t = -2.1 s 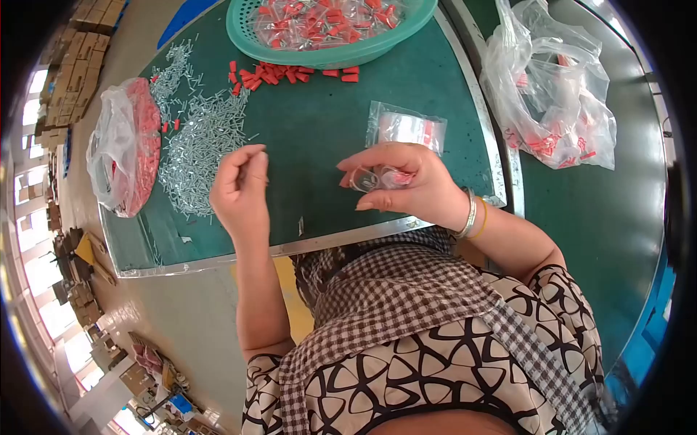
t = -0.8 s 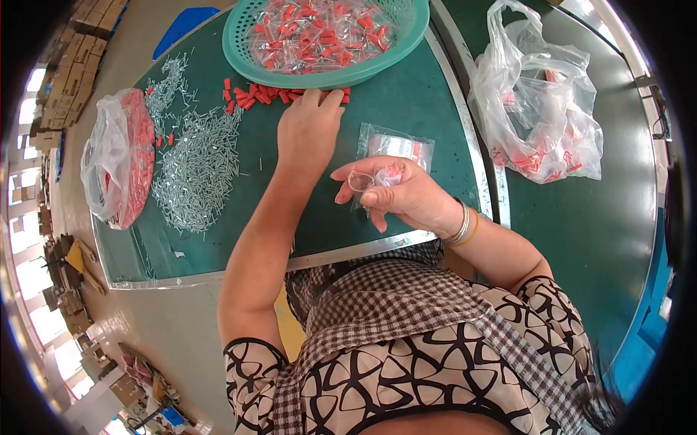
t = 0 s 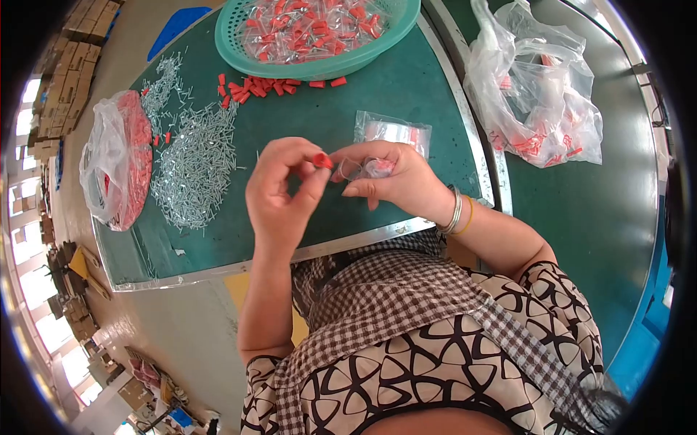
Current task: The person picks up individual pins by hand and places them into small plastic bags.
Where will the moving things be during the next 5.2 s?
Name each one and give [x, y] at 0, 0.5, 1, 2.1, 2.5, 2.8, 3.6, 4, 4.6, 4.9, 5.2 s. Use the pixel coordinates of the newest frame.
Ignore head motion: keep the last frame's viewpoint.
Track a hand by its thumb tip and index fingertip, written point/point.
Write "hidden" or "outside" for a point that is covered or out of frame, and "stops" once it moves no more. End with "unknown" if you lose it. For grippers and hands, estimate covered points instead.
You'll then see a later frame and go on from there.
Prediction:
small clear zip bag: [351, 171] [350, 187] [351, 177] [346, 176] [334, 179] [324, 181] [335, 197] [331, 198] [336, 200] [334, 193] [335, 198]
bunch of folded clear zip bags: [379, 167] [380, 182] [381, 173] [382, 174] [382, 168] [375, 181] [371, 191] [370, 187] [370, 188] [376, 177] [372, 185]
red plastic cap: [322, 161] [352, 191] [352, 178] hidden hidden hidden hidden hidden hidden hidden hidden
left hand: [326, 171]/[321, 152] [297, 129]/[299, 117] [323, 92]/[318, 88] [346, 195]/[345, 178] [311, 206]/[307, 198] [316, 190]/[315, 183] [328, 200]/[327, 195] [318, 206]/[314, 203] [328, 202]/[326, 197] [320, 199]/[317, 198] [327, 201]/[324, 196]
right hand: [348, 193]/[332, 159] [347, 214]/[326, 177] [350, 201]/[330, 167] [350, 195]/[336, 168] [353, 190]/[335, 150] [345, 202]/[333, 170] [349, 199]/[348, 191] [348, 198]/[346, 191] [349, 203]/[346, 192] [352, 193]/[349, 189] [347, 200]/[345, 193]

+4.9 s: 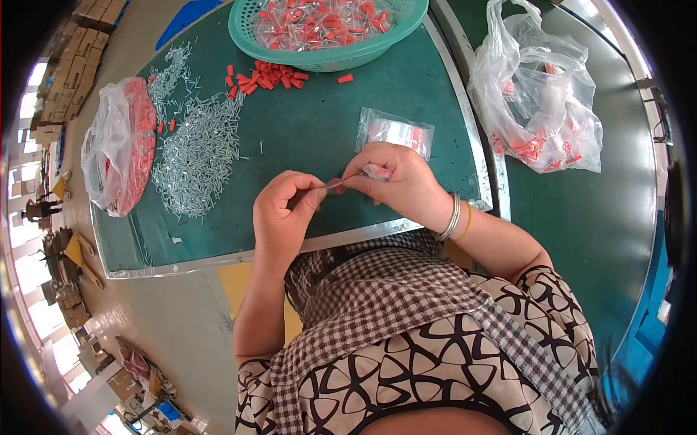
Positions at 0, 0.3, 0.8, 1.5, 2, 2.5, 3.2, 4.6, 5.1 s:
small clear zip bag: [335, 185] [336, 190] [333, 188] [335, 191] [336, 186] [275, 21] hidden hidden hidden
bunch of folded clear zip bags: [378, 172] [373, 179] [375, 175] [375, 181] [383, 170] [385, 162] [382, 157] [383, 160] hidden
small clear zip bag: hidden hidden hidden hidden hidden hidden [369, 168] [326, 173] hidden
left hand: [322, 190]/[319, 190] [328, 192]/[326, 187] [314, 192]/[312, 190] [323, 193]/[322, 194] [318, 186]/[316, 187] [251, 46]/[247, 32] [361, 175]/[348, 167] [304, 181]/[314, 182] [346, 196]/[348, 189]
right hand: [354, 186]/[350, 182] [348, 192]/[346, 185] [349, 189]/[349, 185] [348, 196]/[348, 184] [352, 181]/[349, 182] [377, 135]/[347, 148] [368, 149]/[349, 135] [349, 167]/[340, 168] [356, 184]/[367, 194]

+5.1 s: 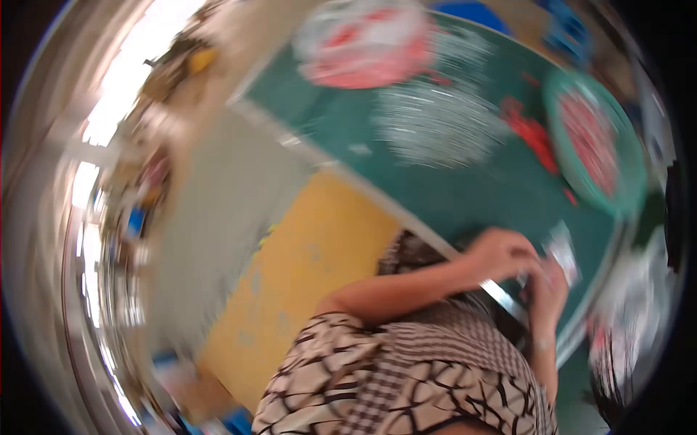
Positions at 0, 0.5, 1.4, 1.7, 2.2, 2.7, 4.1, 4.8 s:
bunch of folded clear zip bags: hidden hidden [466, 178] [452, 180] [431, 203] [455, 230] [519, 262] [520, 268]
small clear zip bag: hidden hidden hidden hidden hidden [441, 191] [502, 252] [503, 257]
left hand: [532, 266]/[529, 262] [459, 216]/[457, 215] [421, 189]/[415, 188] [414, 183]/[407, 186] [413, 181]/[412, 178] [435, 198]/[428, 163] [436, 165]/[435, 153] [432, 154]/[433, 148]
right hand: [535, 263]/[532, 275] [490, 201]/[488, 202] [437, 179]/[448, 175] [426, 180]/[437, 178] [418, 203]/[420, 193] [440, 225]/[444, 185] [492, 263]/[495, 239] [494, 272]/[497, 245]

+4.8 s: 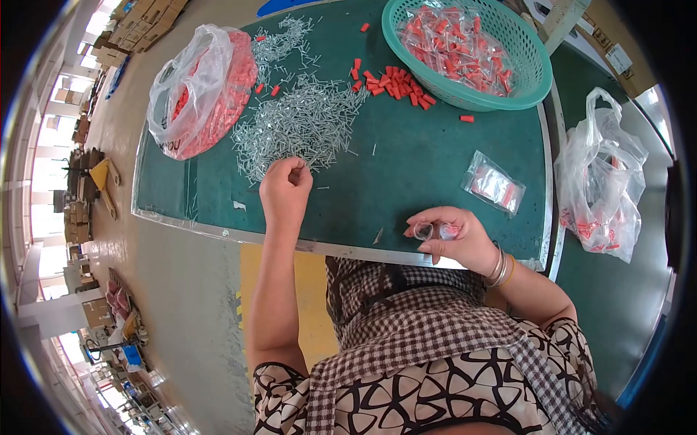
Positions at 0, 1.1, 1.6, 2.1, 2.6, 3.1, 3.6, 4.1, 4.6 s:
bunch of folded clear zip bags: [449, 231] [444, 229] [442, 231] [447, 230] [446, 229] [458, 218] stops
small clear zip bag: [424, 231] [421, 228] [426, 231] [424, 228] [424, 228] [436, 214] [442, 213] [434, 215] [433, 215]
red plastic cap: hidden hidden hidden hidden hidden [415, 133] [426, 176] [433, 217] [432, 216]
pinch of metal pins: [304, 166] [414, 229] hidden hidden hidden hidden hidden hidden hidden
left hand: [303, 170]/[301, 164] [404, 232]/[406, 227] [418, 231]/[427, 225] [384, 116]/[385, 110] [383, 89]/[381, 82] [409, 137]/[401, 128] [439, 212]/[447, 207] [471, 130]/[478, 117] [437, 141]/[437, 134]
right hand: [422, 251]/[411, 223] [417, 245]/[409, 214] [416, 247]/[409, 218] [419, 246]/[410, 217] [421, 245]/[412, 217] [430, 230]/[425, 200] [430, 225]/[424, 200] [428, 234]/[424, 202] [427, 236]/[422, 206]

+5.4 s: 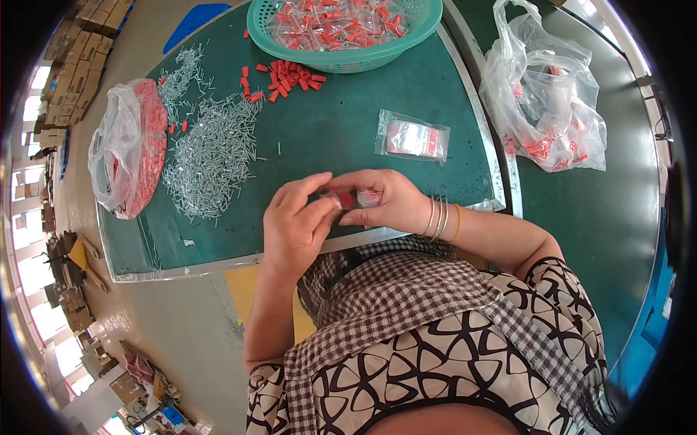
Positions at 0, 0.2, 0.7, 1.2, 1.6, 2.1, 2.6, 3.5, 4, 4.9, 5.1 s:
bunch of folded clear zip bags: [369, 198] [373, 194] [373, 194] [373, 192] [373, 191] [376, 173] [379, 156] [386, 156] [380, 169] [374, 183] [373, 180]
small clear zip bag: hidden hidden hidden hidden hidden hidden [368, 173] [318, 171] [329, 182] [345, 203] [339, 204]
left hand: [334, 209]/[332, 200] [331, 205]/[328, 199] [329, 203]/[328, 196] [328, 203]/[326, 201] [334, 206]/[329, 201] [298, 49]/[283, 31] [350, 177]/[343, 169] [294, 185]/[299, 183] [307, 200]/[308, 197] [338, 199]/[338, 193] [329, 195]/[329, 191]
right hand: [343, 221]/[329, 191] [345, 210]/[337, 182] [345, 205]/[344, 199] [348, 203]/[348, 198] [348, 204]/[346, 201] [356, 172]/[343, 176] [365, 153]/[343, 137] [364, 158]/[351, 161] [349, 182]/[338, 177] [345, 193]/[352, 199] [347, 190]/[344, 198]

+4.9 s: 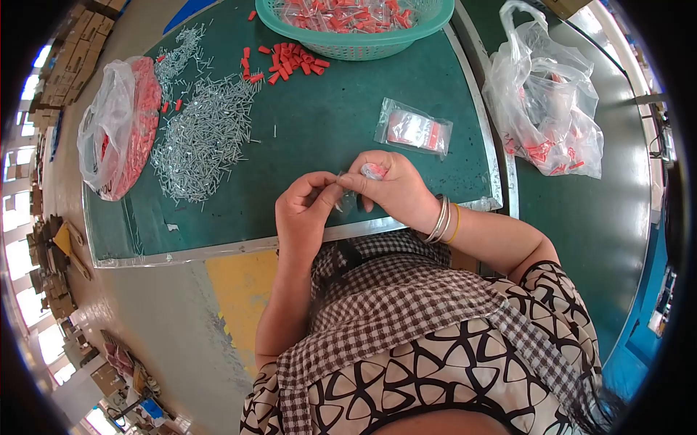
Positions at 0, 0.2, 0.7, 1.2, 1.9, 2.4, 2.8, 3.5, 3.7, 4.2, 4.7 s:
bunch of folded clear zip bags: [374, 171] [374, 167] [378, 170] [371, 182] [368, 202] [370, 202] [370, 192] [372, 184] stops
small clear zip bag: [342, 190] [336, 191] [334, 172] [344, 167] [334, 198] [342, 199] [345, 195] [344, 186] stops
pinch of metal pins: hidden hidden hidden hidden hidden hidden hidden hidden hidden [256, 134] [281, 127]
left hand: [335, 186]/[335, 179] [325, 181]/[325, 176] [325, 179]/[319, 174] [332, 182]/[335, 180] [322, 189]/[322, 193] [326, 191]/[327, 192] [335, 207]/[344, 194] [240, 159]/[238, 155] [240, 153]/[239, 149] [251, 137]/[248, 133] [277, 128]/[267, 132]
right hand: [343, 179]/[349, 186] [346, 175]/[341, 185] [348, 184]/[353, 186] [352, 188]/[354, 182] [356, 216]/[325, 174] [350, 217]/[331, 179] [346, 218]/[332, 184] [347, 209]/[333, 178] stops

